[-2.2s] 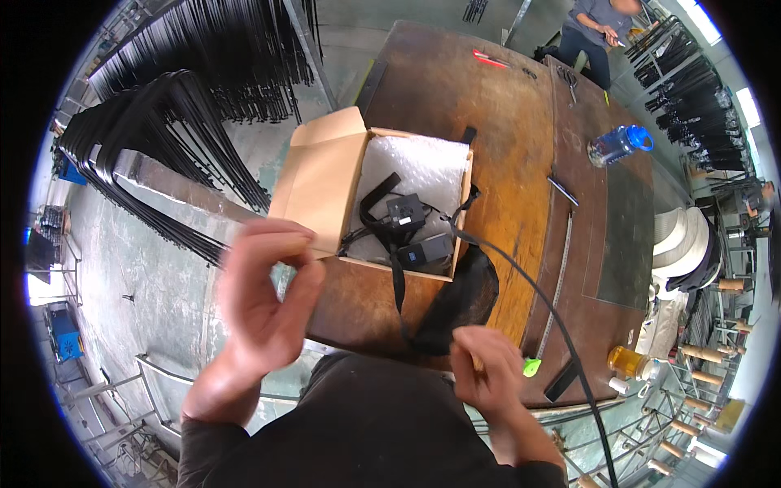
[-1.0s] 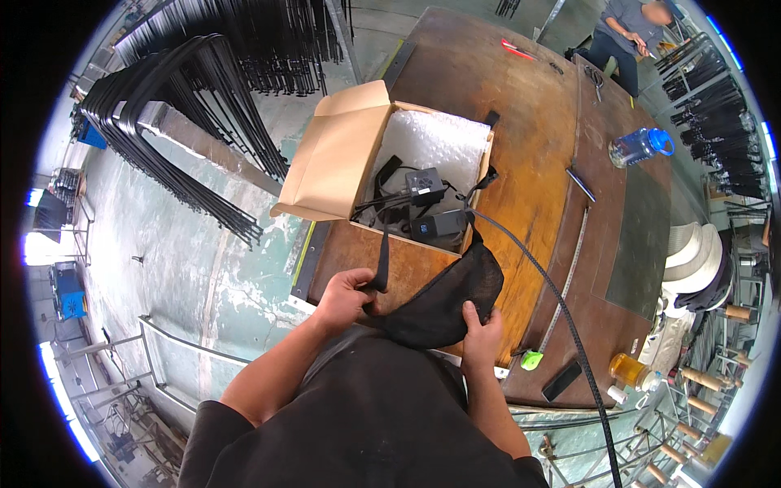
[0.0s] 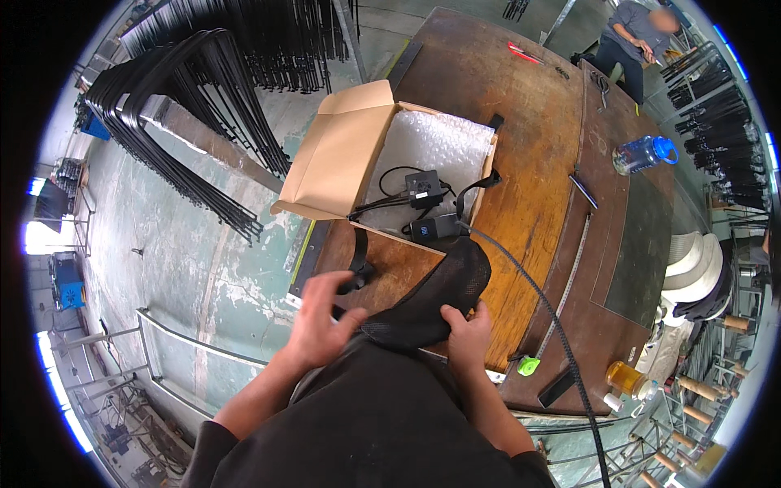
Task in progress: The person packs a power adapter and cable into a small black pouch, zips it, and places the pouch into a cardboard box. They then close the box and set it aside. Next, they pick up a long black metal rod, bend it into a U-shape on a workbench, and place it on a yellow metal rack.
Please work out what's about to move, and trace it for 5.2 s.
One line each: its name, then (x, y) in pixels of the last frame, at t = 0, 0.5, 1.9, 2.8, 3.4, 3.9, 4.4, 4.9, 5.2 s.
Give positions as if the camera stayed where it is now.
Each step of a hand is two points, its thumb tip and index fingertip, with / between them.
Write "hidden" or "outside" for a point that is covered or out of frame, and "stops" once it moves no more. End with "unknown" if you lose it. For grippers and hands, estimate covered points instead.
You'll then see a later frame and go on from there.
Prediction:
black mesh zip pouch with strap: (437, 299) (419, 292) (427, 279) (403, 258) (399, 249) (393, 241) (388, 243) (378, 242) (376, 250)
black adapter box with short cables: (423, 189) (423, 189) (436, 173) (430, 174) stops
left hand: (361, 316)/(347, 278) (391, 314)/(395, 298) (396, 298)/(397, 286) (380, 264)/(379, 270) (380, 291)/(388, 286) (385, 288)/(381, 282) (378, 291)/(373, 285) (341, 298)/(336, 292) (318, 294)/(301, 278)
right hand: (445, 306)/(454, 294) (433, 283)/(442, 276) (432, 176)/(433, 171) (413, 263)/(413, 259) (418, 253)/(416, 252) (394, 308)/(406, 298) (408, 284)/(414, 286) (439, 222)/(447, 228) (408, 254)/(417, 256)

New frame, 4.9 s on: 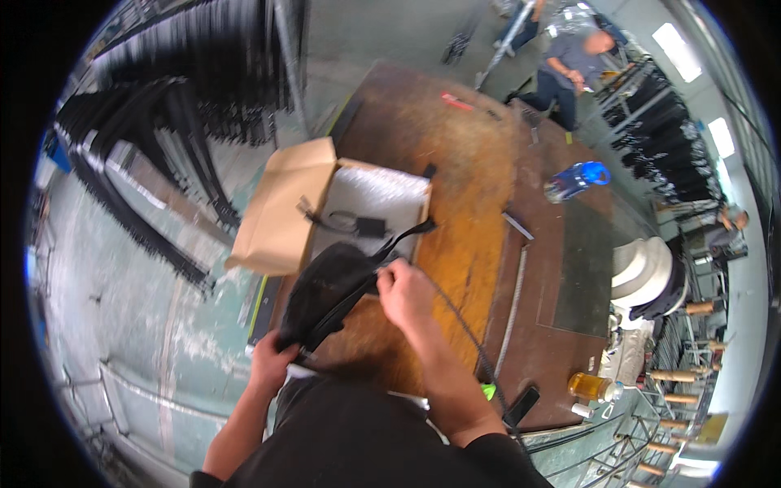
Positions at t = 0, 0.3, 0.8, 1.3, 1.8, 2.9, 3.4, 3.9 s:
black mesh zip pouch with strap: (327, 293) (326, 300) (346, 302) (347, 300) (345, 302) (353, 315) (347, 318) (326, 304)
left hand: (298, 347)/(293, 342) (276, 344)/(259, 329) (337, 327)/(329, 319) (338, 324)/(336, 326) (334, 309)/(327, 306) (299, 283)/(302, 278) (306, 337)/(289, 319) (278, 322)/(282, 318)
right hand: (381, 271)/(389, 276) (355, 302)/(364, 303) (345, 295)/(355, 290) (337, 338)/(348, 323) (359, 327)/(361, 324) (426, 302)/(429, 299) (370, 332)/(368, 323) (395, 289)/(399, 277)

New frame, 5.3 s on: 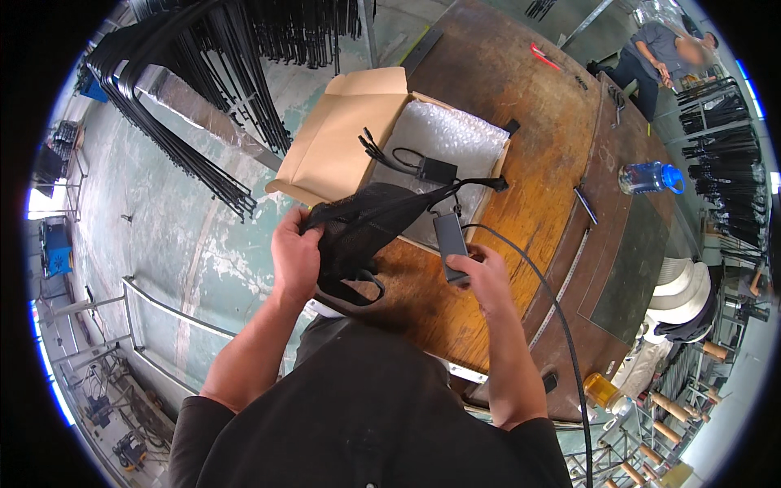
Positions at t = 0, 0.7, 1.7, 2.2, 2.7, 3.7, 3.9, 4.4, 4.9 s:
black mesh zip pouch with strap: (360, 232) (390, 262) (393, 281) (383, 271) (482, 260) (435, 351) (449, 352) (454, 348) (462, 340)
black adapter box with short cables: (437, 172) (437, 172) (437, 172) (436, 158) (653, 261) (503, 413) (541, 413) (546, 393) (511, 380)
gray rectangular power bank: (451, 246) (419, 194) (411, 216) (427, 192) (688, 242) (495, 427) (526, 420) (508, 380) (464, 367)
left hand: (319, 225)/(320, 221) (330, 286)/(337, 269) (351, 312)/(358, 298) (339, 285)/(342, 272) (424, 281)/(434, 274) (433, 344)/(433, 330) (466, 337)/(457, 328) (466, 331)/(471, 329) (474, 325)/(471, 316)
right hand: (452, 254)/(455, 252) (434, 237)/(432, 233) (427, 225)/(429, 217) (440, 205)/(436, 180) (663, 238)/(686, 233) (497, 434)/(502, 409) (522, 428)/(526, 399) (489, 377)/(500, 363) (444, 376)/(469, 366)

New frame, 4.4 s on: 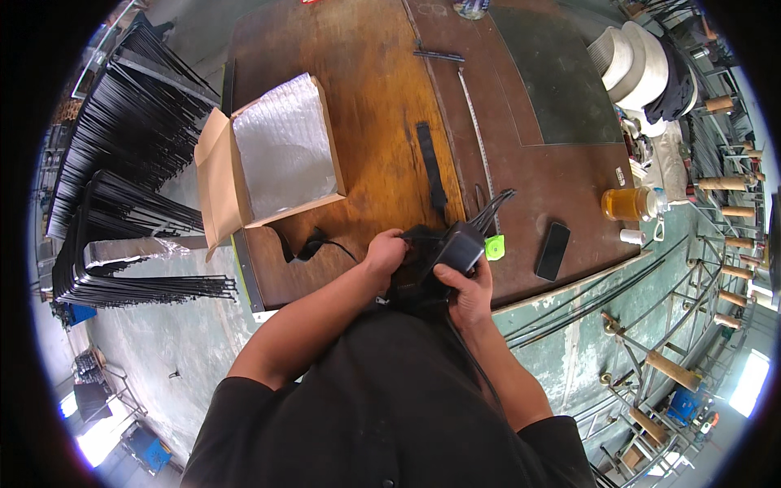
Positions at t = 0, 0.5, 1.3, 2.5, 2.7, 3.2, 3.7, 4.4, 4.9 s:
black adapter box with short cables: (464, 237) (439, 254) (424, 261) (432, 272) stops
gray rectangular power bank: (456, 257) (423, 277) (397, 286) stops
long black braided cable: (482, 372) (482, 372) (482, 372) (482, 372) (477, 358) (466, 325) (476, 325) (471, 311) (479, 315)
left hand: (411, 244)/(418, 239) (412, 232)/(408, 227) (389, 251)/(380, 247) (396, 220)/(390, 218) (397, 223)/(391, 219) (435, 275)/(452, 256) (406, 276)/(413, 272) (485, 212)/(475, 222) (439, 250)/(436, 240)
right hand: (438, 268)/(452, 248) (421, 299)/(439, 273) (414, 282)/(421, 260) (447, 280)/(475, 268) (423, 296)/(439, 284) (474, 276)/(476, 272) (532, 267)/(526, 264) (538, 255)/(534, 248) (538, 266)/(527, 259)

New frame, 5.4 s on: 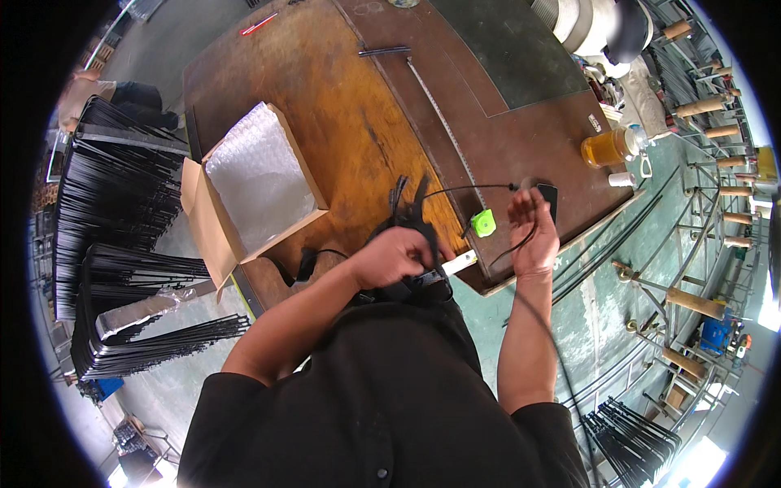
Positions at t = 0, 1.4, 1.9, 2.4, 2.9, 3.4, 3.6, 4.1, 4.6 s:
black mesh zip pouch with strap: (409, 259) (384, 263) (384, 266) (389, 267) (400, 267) (402, 264) (403, 265) (413, 257) (412, 252)
black adapter box with short cables: hidden (416, 256) (415, 255) (412, 256) (409, 258) (399, 271) (395, 274) (399, 278) (401, 269)
long black braided cable: (514, 289) (532, 340) stops
left hand: (420, 275)/(426, 272) (362, 247)/(357, 234) (368, 245)/(362, 232) (380, 236)/(368, 221) (414, 202)/(414, 194) (414, 224)/(422, 215) (419, 237)/(428, 228) (413, 233)/(418, 220) (384, 270)/(377, 246)
right hand: (553, 202)/(532, 191) (376, 277)/(392, 266) (372, 256)/(393, 262) (429, 246)/(442, 249) (432, 223)/(438, 237) (443, 215)/(443, 221) (453, 219)/(451, 219) (444, 233)/(454, 225) (435, 270)/(460, 251)

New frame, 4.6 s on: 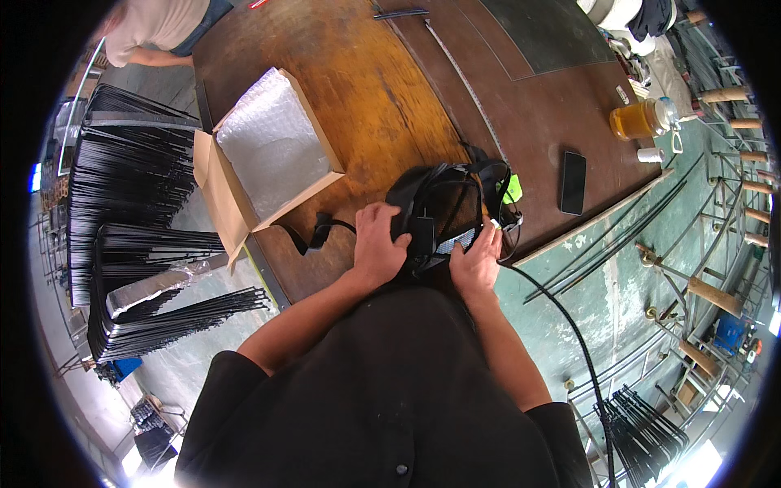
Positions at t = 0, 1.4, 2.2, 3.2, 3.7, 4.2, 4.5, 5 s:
left hand: (403, 236)/(395, 210) (396, 271)/(383, 257) (399, 273)/(401, 269) (384, 272)/(380, 271) (417, 234)/(410, 216) (415, 230)/(410, 228) stops
right hand: (458, 237)/(484, 218) (404, 228)/(430, 225) (401, 275)/(411, 273) (446, 214)/(458, 219) (443, 218)/(451, 222) (481, 201)/(487, 198) (469, 225)/(469, 216) (461, 241)/(467, 220)

